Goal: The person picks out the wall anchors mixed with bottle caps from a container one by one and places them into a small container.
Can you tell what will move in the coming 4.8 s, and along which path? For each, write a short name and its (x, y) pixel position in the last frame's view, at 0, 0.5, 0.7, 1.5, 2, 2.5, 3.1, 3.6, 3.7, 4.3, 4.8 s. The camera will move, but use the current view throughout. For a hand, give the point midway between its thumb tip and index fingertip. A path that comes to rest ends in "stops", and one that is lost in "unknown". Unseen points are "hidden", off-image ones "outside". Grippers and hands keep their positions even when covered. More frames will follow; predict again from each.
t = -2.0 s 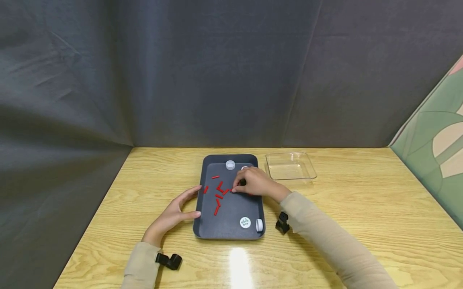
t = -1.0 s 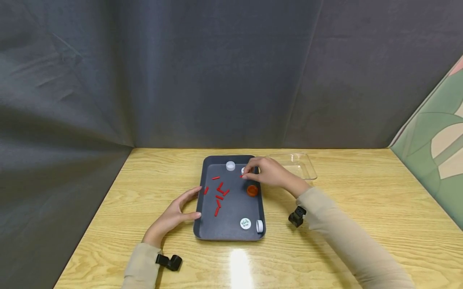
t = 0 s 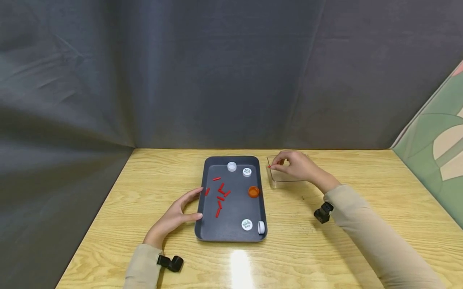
red wall anchor: (271, 168) (276, 169) (276, 172) (278, 178) stops
right hand: (277, 168) (283, 171) (283, 173) (280, 171) (268, 173) (255, 178) (240, 185) (234, 190) (234, 190) (232, 192) (232, 195)

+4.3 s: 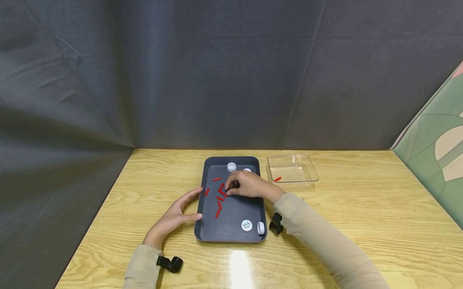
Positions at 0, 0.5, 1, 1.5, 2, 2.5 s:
red wall anchor: (226, 195) (226, 195) (227, 194) (228, 193) (234, 188) (244, 182)
right hand: (231, 193) (231, 196) (232, 195) (233, 193) (240, 189) (251, 183)

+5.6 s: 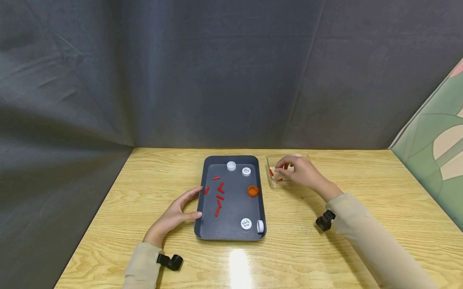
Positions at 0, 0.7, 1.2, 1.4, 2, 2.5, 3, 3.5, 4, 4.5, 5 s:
right hand: (281, 171) (269, 178) (257, 189) (251, 192) (237, 197) (229, 201) (226, 203) stops

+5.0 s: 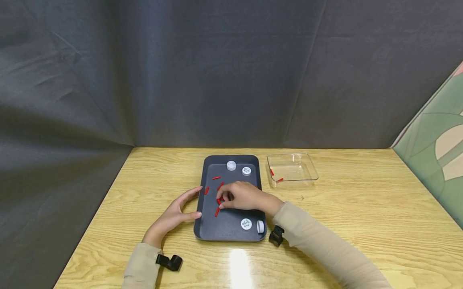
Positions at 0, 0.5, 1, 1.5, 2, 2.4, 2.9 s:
red wall anchor: (218, 202) (224, 199) (233, 195) (244, 190) (256, 183) (268, 177) (278, 172)
right hand: (224, 204) (230, 202) (238, 198) (250, 192) (262, 186) (273, 179) (283, 174)

